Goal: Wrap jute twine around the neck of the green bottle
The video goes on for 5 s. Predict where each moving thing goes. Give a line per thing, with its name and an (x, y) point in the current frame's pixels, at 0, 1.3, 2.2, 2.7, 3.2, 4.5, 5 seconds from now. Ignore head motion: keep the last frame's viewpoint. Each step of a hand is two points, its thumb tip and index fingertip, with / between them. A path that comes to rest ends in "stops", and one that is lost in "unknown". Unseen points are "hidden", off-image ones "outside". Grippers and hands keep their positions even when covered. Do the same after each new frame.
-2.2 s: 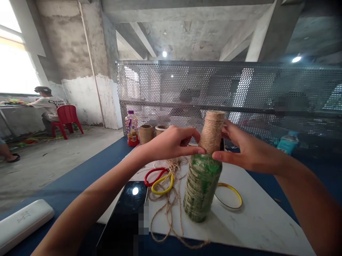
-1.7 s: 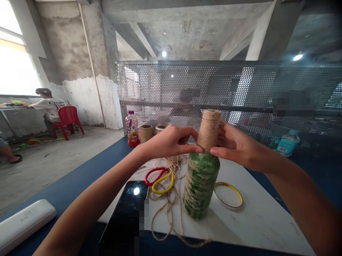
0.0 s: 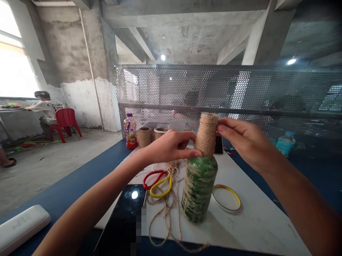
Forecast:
green glass bottle with twine-wrapped neck: (201, 171) (208, 179) (212, 184) (210, 178) (210, 177) (208, 169) (206, 168)
left hand: (204, 157)/(192, 150) (200, 156)/(207, 157) (202, 155)/(204, 161) (204, 154)/(212, 153) (207, 154)/(213, 151) (208, 152)/(204, 146) (208, 151)/(204, 143)
right hand: (216, 126)/(205, 121) (219, 125)/(210, 121) (222, 126)/(207, 129) (220, 124)/(208, 130) (234, 114)/(211, 121) (209, 152)/(203, 134) (209, 150)/(203, 135)

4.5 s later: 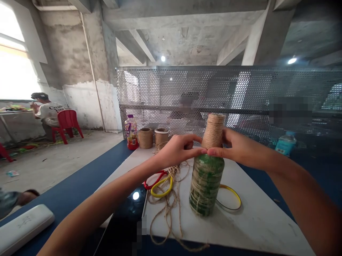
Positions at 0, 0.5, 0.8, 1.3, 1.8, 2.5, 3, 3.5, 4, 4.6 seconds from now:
left hand: (207, 152)/(204, 146) (207, 151)/(204, 143) (205, 151)/(201, 141) (203, 150)/(201, 141) (202, 150)/(201, 141) (201, 150)/(198, 142) (201, 151)/(199, 144) (200, 151)/(198, 146) stops
right hand: (209, 152)/(202, 134) (208, 150)/(203, 135) (207, 149)/(199, 131) (206, 149)/(199, 130) (206, 150)/(202, 129) (204, 148)/(201, 125) (205, 151)/(200, 125) (205, 154)/(198, 129) (205, 152)/(199, 126) (206, 153)/(199, 129)

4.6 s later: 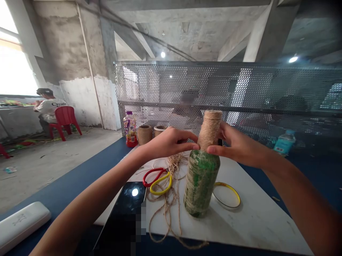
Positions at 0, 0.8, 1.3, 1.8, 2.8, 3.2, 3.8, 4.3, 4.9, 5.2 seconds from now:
right hand: (207, 150)/(200, 126) (208, 150)/(198, 126) (208, 154)/(200, 126) (206, 153)/(201, 124) (207, 154)/(201, 122) (211, 153)/(202, 122) (210, 156)/(203, 123) (217, 156)/(205, 121) (220, 140)/(221, 136) (221, 147)/(221, 142)

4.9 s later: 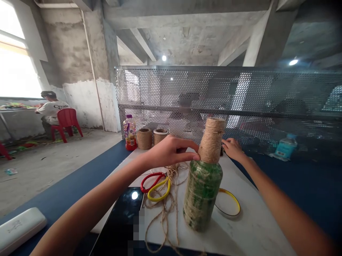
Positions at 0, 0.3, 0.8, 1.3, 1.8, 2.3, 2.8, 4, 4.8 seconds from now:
loose jute twine: (171, 175) (174, 172) (177, 171) (179, 171) (180, 170) stops
smartphone with a reddish edge: (221, 148) (221, 148) (221, 148) (221, 148) (221, 148) (221, 148) (221, 148) (221, 148) (218, 141)
right hand: (220, 145)/(220, 140) (220, 151)/(220, 146) (219, 149)/(219, 144) (221, 152)/(221, 145) (221, 152)/(221, 147) (222, 152)/(223, 146) (221, 152)/(222, 147) (222, 152)/(223, 146) (220, 147)/(222, 145)

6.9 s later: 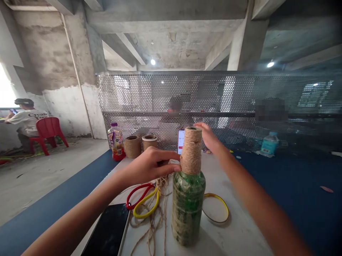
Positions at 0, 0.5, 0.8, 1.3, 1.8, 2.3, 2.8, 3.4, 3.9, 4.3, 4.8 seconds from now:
green glass bottle with twine-wrapped neck: (189, 188) (190, 190) (190, 190) (186, 190) (183, 195) (182, 194) (183, 192) (181, 190) (183, 188) (183, 187) (182, 190)
loose jute twine: (161, 184) (161, 187) (160, 187) (159, 190) (157, 194) (154, 193) (154, 193) (153, 192) stops
left hand: (181, 169)/(181, 165) (181, 168)/(182, 163) (184, 170)/(184, 159) (186, 176)/(179, 167) (186, 181)/(171, 173) (183, 180)/(173, 172) (181, 178)/(177, 169) (179, 175)/(175, 168) (178, 173)/(177, 164) (178, 173)/(176, 167) (178, 176)/(176, 168)
right hand: (193, 119)/(191, 119) (185, 150)/(197, 142) (183, 147)/(191, 142) (181, 163)/(183, 146) (183, 168)/(177, 149) (184, 167)/(178, 153) (185, 177)/(178, 158) (181, 178)/(175, 157) (183, 175)/(177, 150) (187, 174)/(177, 144) (187, 181)/(176, 148)

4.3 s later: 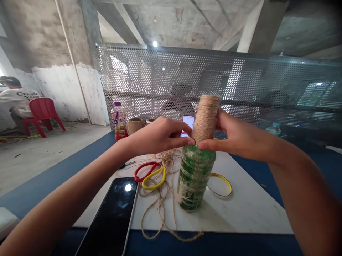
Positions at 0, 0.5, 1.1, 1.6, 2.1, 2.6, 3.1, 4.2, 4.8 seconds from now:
right hand: (203, 146)/(193, 117) (204, 151)/(192, 120) (206, 154)/(194, 111) (206, 153)/(193, 112) (208, 155)/(194, 113) (208, 154)/(194, 113) (208, 153)/(195, 110) (208, 153)/(193, 112) (206, 151)/(192, 119)

